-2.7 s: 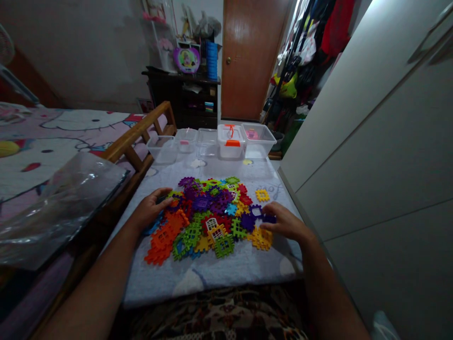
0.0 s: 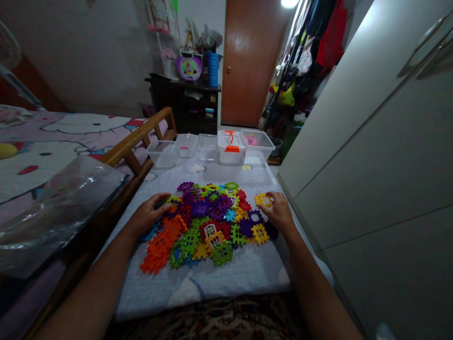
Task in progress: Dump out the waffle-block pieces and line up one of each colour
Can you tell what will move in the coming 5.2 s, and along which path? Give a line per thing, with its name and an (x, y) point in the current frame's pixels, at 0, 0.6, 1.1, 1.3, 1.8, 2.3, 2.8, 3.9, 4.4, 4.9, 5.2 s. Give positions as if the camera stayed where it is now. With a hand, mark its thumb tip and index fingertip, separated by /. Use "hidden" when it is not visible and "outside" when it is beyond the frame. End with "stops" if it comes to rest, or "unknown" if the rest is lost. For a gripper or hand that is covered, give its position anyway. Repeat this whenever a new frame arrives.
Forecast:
yellow window waffle block: (260, 199) (260, 200) (260, 200) (261, 200) (261, 200) (262, 199) (262, 199) (264, 179) stops
right hand: (260, 205)/(263, 197) (258, 203)/(263, 193) (257, 203)/(265, 198) (258, 203)/(265, 199) (258, 203)/(267, 199) (260, 204)/(268, 199) (260, 204)/(269, 200) (261, 182)/(271, 182) stops

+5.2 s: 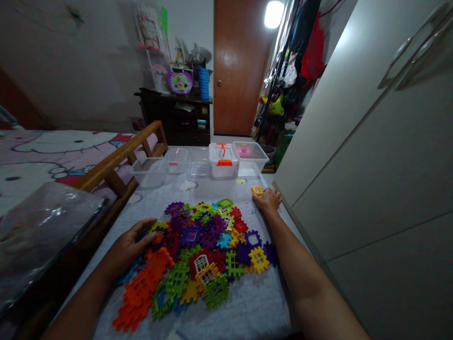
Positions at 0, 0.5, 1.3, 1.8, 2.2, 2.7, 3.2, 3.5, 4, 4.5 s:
yellow waffle block: (259, 259) (259, 259) (258, 254) (255, 218) (244, 227) hidden hidden hidden (248, 224) (255, 221)
pink waffle block: hidden hidden hidden hidden hidden hidden (228, 218) (219, 225) stops
right hand: (255, 193)/(266, 193) (258, 196)/(267, 194) (258, 262)/(256, 249) (247, 220)/(255, 213) (243, 235)/(237, 226) (248, 225)/(246, 221) (229, 227)/(227, 214) (241, 227)/(236, 219) (247, 226)/(243, 224) (259, 215)/(257, 212)

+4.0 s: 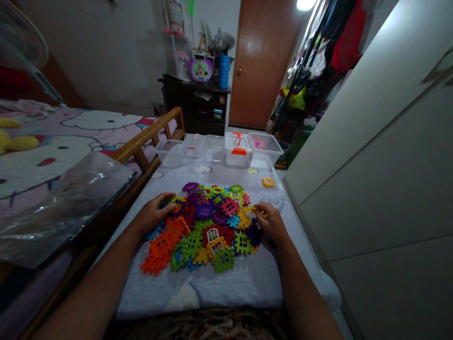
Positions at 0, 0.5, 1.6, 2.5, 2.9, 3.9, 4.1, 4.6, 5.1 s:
yellow waffle block: (256, 210) (263, 209) (263, 210) (268, 205) (268, 205) (270, 182) stops
right hand: (255, 212)/(252, 209) (268, 204)/(266, 201) (263, 215)/(267, 200) (264, 208)/(276, 202) (265, 208)/(275, 205) (267, 184)/(279, 184) stops

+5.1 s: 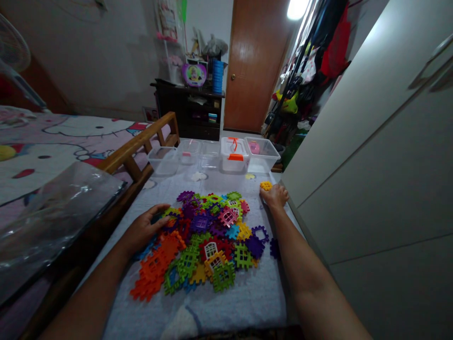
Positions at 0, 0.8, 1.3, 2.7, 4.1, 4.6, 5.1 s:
green block with white window: (235, 206) (235, 206) (240, 222) (266, 202) (271, 198) (263, 205) (266, 201)
green frame waffle block: (234, 196) (236, 203) (238, 208) (247, 205) stops
right hand: (263, 188)/(275, 188) (234, 210)/(233, 205) (243, 230)/(244, 217) (262, 209)/(262, 204) (269, 200)/(274, 196) (259, 208)/(261, 203) (249, 211)/(246, 198)

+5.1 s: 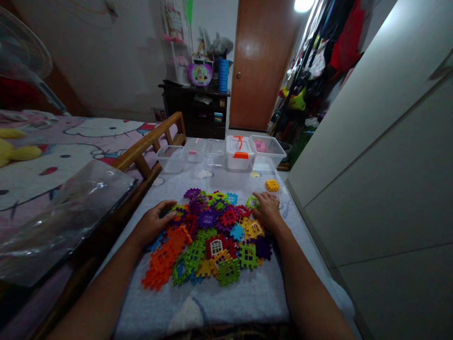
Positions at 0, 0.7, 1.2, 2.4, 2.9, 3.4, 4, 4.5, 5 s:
green block with white window: (271, 199) (276, 192) (264, 204) (264, 205) (262, 205) (258, 195) (256, 195) (256, 184) (257, 186)
green frame waffle block: (253, 202) (263, 206) (262, 207) hidden hidden hidden hidden hidden hidden
right hand: (253, 208)/(251, 196) (278, 194)/(276, 192) (266, 201)/(265, 196) (261, 211)/(264, 199) (261, 210)/(264, 200) (255, 198)/(262, 192) (255, 201)/(260, 194) (259, 193)/(254, 180) (262, 188)/(259, 175)

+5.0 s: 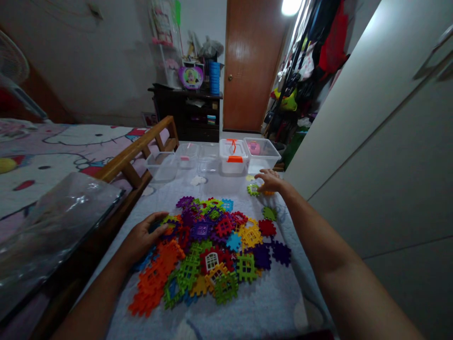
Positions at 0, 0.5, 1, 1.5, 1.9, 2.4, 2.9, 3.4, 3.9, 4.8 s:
right hand: (258, 192)/(254, 179) (257, 197)/(251, 185) (258, 198)/(252, 185) (268, 192)/(264, 178) (269, 197)/(264, 185) (269, 197)/(265, 185) (268, 197)/(265, 186) (269, 197)/(265, 187) (262, 195)/(256, 181) (257, 197)/(253, 188)

